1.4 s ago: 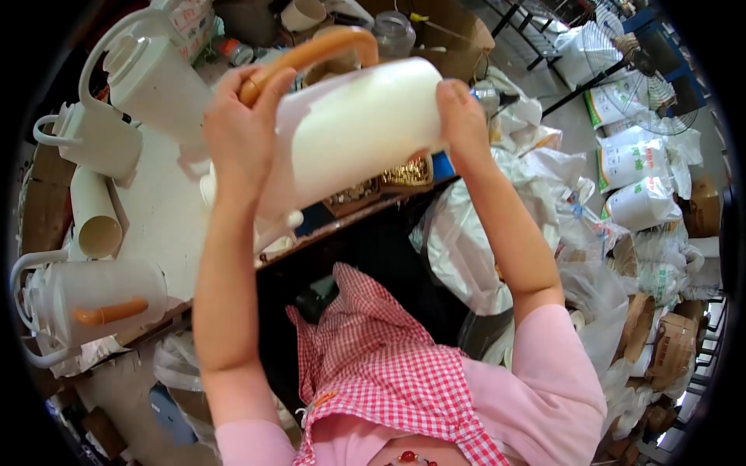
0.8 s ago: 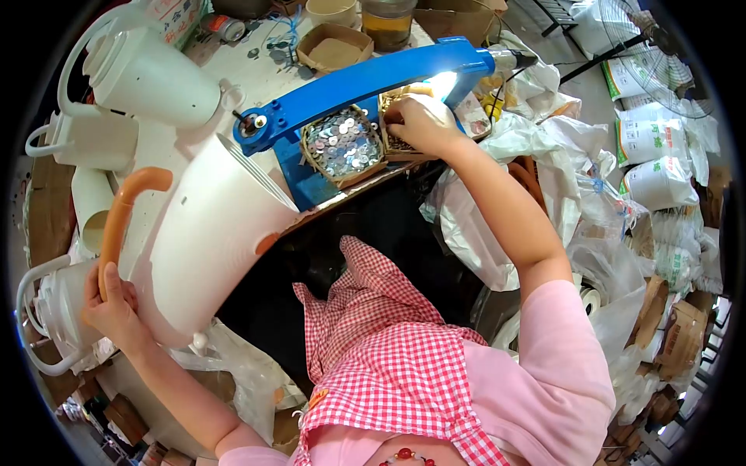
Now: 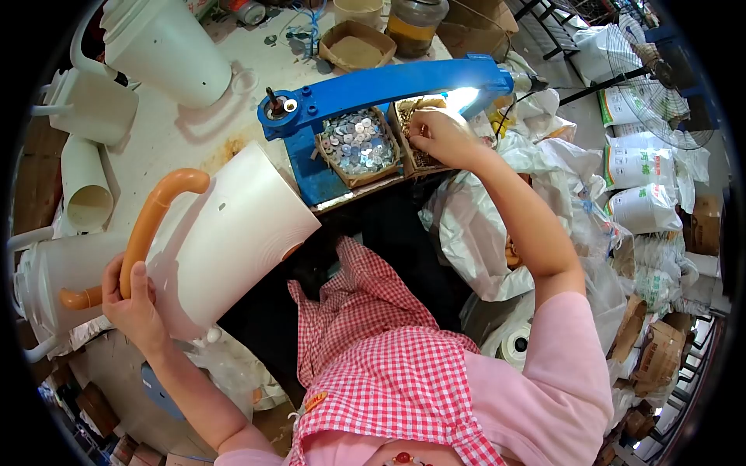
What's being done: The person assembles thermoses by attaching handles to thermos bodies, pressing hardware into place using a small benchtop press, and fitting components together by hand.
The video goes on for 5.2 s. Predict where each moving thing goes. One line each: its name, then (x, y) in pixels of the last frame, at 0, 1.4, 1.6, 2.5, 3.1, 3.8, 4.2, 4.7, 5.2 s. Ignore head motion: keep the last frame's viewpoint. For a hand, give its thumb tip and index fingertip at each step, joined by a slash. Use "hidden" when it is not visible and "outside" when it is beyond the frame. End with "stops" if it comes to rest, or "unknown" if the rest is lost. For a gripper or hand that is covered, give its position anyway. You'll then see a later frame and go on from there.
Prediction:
white thermos with orange side handle: (233, 239) (212, 247) (217, 245) (224, 238) (217, 242) (212, 151) (235, 124) (247, 143) (271, 137)
small silver washer: hidden hidden hidden (350, 142) (263, 86) hidden hidden hidden hidden
left hand: (134, 259)/(130, 254) (146, 264)/(133, 260) (147, 265)/(135, 261) (141, 266)/(132, 262) (146, 266)/(135, 262) (114, 177)/(101, 179) (141, 132)/(127, 131) (234, 53)/(205, 62) (267, 72)/(240, 79)
right hand: (416, 139)/(420, 138) (272, 92)/(259, 79) (272, 93)/(260, 80) (358, 145)/(355, 142) (283, 86)/(276, 85) (313, 103)/(291, 107) (339, 86)/(313, 89) (333, 82)/(311, 90) (333, 82)/(308, 89)

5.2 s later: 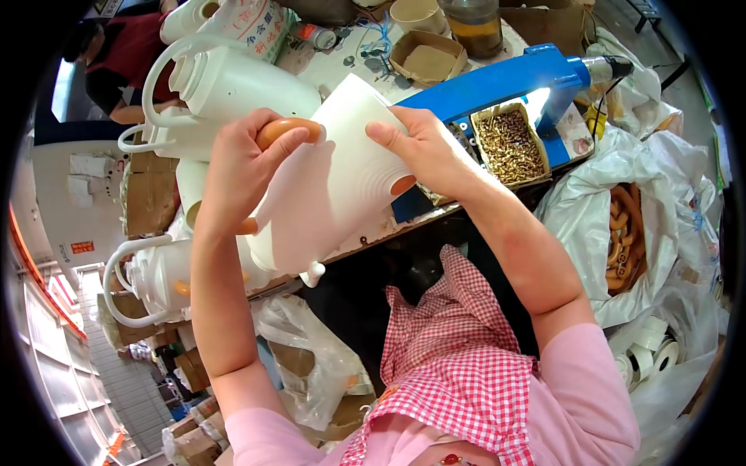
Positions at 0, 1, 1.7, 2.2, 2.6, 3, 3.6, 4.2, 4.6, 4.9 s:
white thermos with orange side handle: (326, 181) (330, 177) (316, 261) (460, 324) (435, 298) (450, 312) (421, 310) (433, 338) (417, 336) (411, 359)
round white thermos base cap: hidden hidden hidden hidden hidden (528, 294) (459, 278) (496, 341) (526, 277) (425, 397)
left hand: (305, 130)/(291, 135) (309, 138)/(287, 137) (287, 299)/(290, 276) (459, 375)/(450, 346) (407, 343)/(400, 312) (400, 372)/(395, 347) (398, 373)/(386, 356) (409, 405)/(397, 388) (409, 397)/(395, 378) (428, 387)/(414, 361)
right hand: (370, 123)/(360, 127) (366, 130)/(360, 134) (660, 324)/(664, 323) (639, 317)/(646, 310) (656, 349)/(665, 342) (542, 340)/(571, 286) (478, 317)/(483, 272) (495, 167)/(479, 221) (566, 208)/(514, 186) (421, 402)/(405, 350)

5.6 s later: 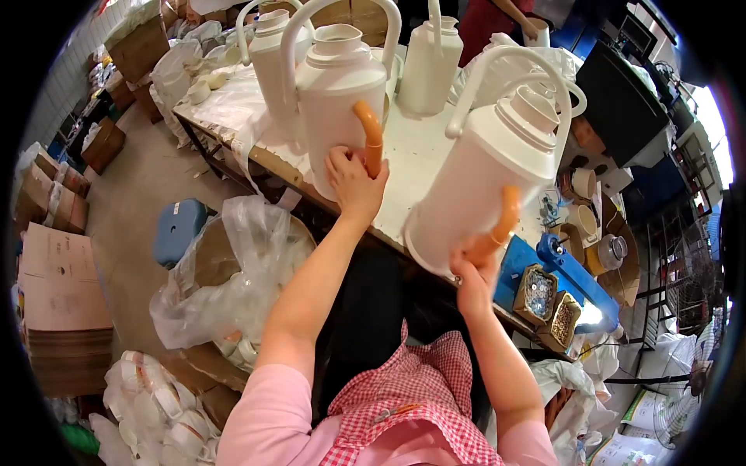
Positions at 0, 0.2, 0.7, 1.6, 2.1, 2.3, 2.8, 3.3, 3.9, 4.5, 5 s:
white thermos with orange side handle: (484, 186) (439, 152) (379, 109) stops
white thermos with orange side handle: (342, 114) (326, 99) (323, 85) stops
white thermos body with white carry loop: (522, 136) (522, 136) (522, 136) (426, 319) (430, 351) (429, 349) (433, 352) (439, 353) stops
round white thermos base cap: (434, 256) (409, 210) (391, 156) hidden hidden hidden hidden hidden hidden hidden hidden
small brass rivet: hidden hidden hidden hidden hidden hidden (580, 305) (566, 235) stops
left hand: (381, 162)/(357, 147) (350, 145)/(330, 139) (344, 130)/(324, 116) (356, 282)/(352, 299) (425, 303)/(416, 285) (401, 296)/(405, 275) (404, 294)/(404, 282) (410, 291)/(409, 279) (413, 290)/(416, 281) stops
right hand: (456, 252)/(464, 243) (415, 191)/(424, 205) (410, 218)/(432, 205) (498, 346)/(488, 336) (572, 332)/(571, 332) (556, 309)/(565, 313) (580, 313)/(581, 309) (572, 234)/(568, 232) (577, 256)/(577, 249) (537, 291)/(537, 289) (574, 268)/(575, 264)

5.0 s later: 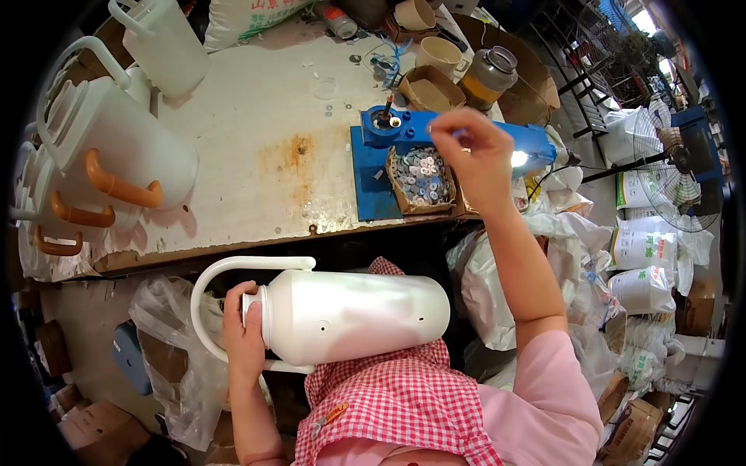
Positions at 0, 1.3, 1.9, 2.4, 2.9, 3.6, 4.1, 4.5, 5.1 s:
white thermos body with white carry loop: (353, 316) (296, 171) (429, 122) (427, 121) (429, 121) (430, 126) (450, 135) (439, 134) (447, 134)
left hand: (254, 303)/(253, 286) (132, 235)/(149, 217) (299, 102)/(308, 110) (302, 100)/(313, 109) (303, 100)/(312, 110) (307, 106)/(312, 111) (397, 99)/(388, 78) (392, 95)/(385, 74) (384, 95)/(382, 77)
right hand: (431, 136)/(428, 130) (421, 123)/(406, 109) (532, 136)/(526, 124) (529, 135)/(524, 124) (531, 135)/(527, 125) (528, 137)/(522, 128) (523, 245)/(530, 242) (535, 257)/(540, 250) (564, 268)/(570, 263)

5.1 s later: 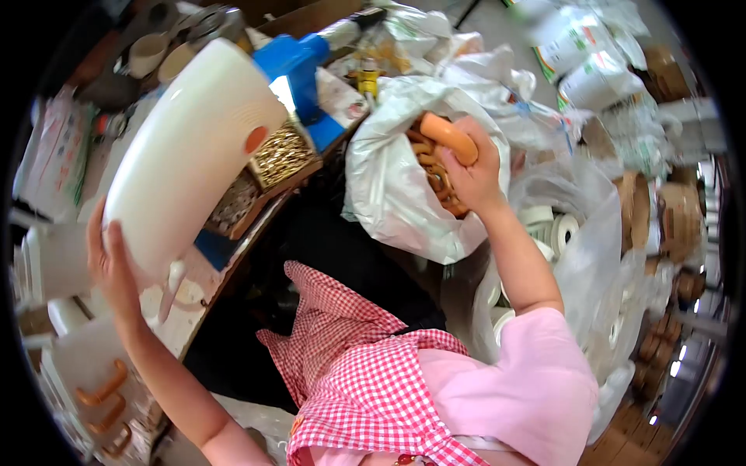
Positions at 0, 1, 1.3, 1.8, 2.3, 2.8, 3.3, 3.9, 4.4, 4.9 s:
white thermos body with white carry loop: (190, 157) (138, 217) (140, 212) (145, 235) (149, 243) (138, 244) (136, 245) (164, 191) (153, 193) (157, 331)
curved orange plastic handle: (452, 140) (355, 322) (311, 289) (103, 213) (108, 222) (96, 237) (89, 225) (93, 176) (68, 153) (88, 352)
left hand: (109, 222)/(104, 201) (124, 231)/(103, 213) (121, 231)/(100, 211) (121, 232)/(103, 208) (123, 236)/(108, 213) (123, 236)/(108, 217) (123, 237)/(108, 216) (111, 221)/(93, 198) (64, 194)/(63, 190) (97, 384)/(94, 378)
right hand: (443, 147)/(446, 136) (366, 324)/(353, 318) (289, 289)/(288, 268) (81, 225)/(94, 209) (89, 217)/(100, 208) (93, 240)/(93, 213) (94, 237)/(92, 213) (223, 41)/(240, 41) (286, 79)/(286, 83) (268, 153)/(267, 148)

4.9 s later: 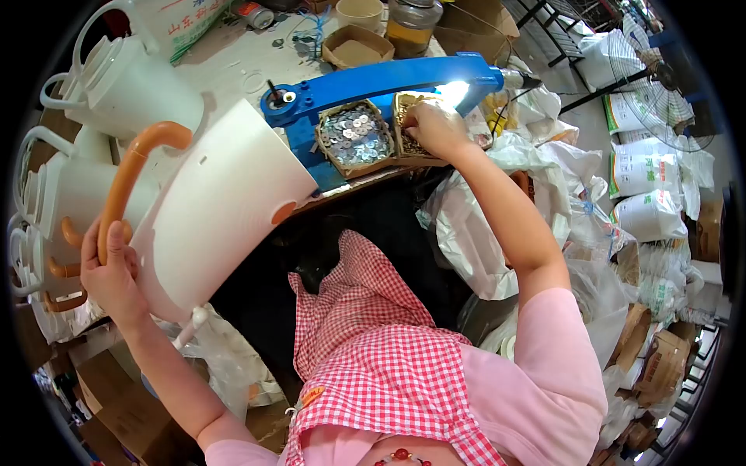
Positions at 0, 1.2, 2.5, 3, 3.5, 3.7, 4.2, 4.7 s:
white thermos body with white carry loop: (221, 210) (230, 227) (233, 226) (230, 225) (227, 224) stops
curved orange plastic handle: (124, 181) (158, 195) (163, 195) (161, 194) stops
small silver washer: hidden hidden (358, 134) (337, 119) (275, 74) (265, 75) (263, 78) (268, 83)
left hand: (110, 218)/(108, 212) (145, 237)/(137, 229) (145, 235)/(137, 225) (145, 233)/(136, 222) (147, 231)/(138, 223) (148, 233)/(138, 225) (149, 232)/(138, 222) (140, 236)/(132, 228)
right hand: (411, 129)/(410, 125) (273, 80)/(269, 72) (364, 138)/(362, 134) (345, 123)/(340, 117) (286, 73)/(280, 67) (275, 73)/(264, 66) (269, 78)/(263, 70) (284, 82)/(286, 59)

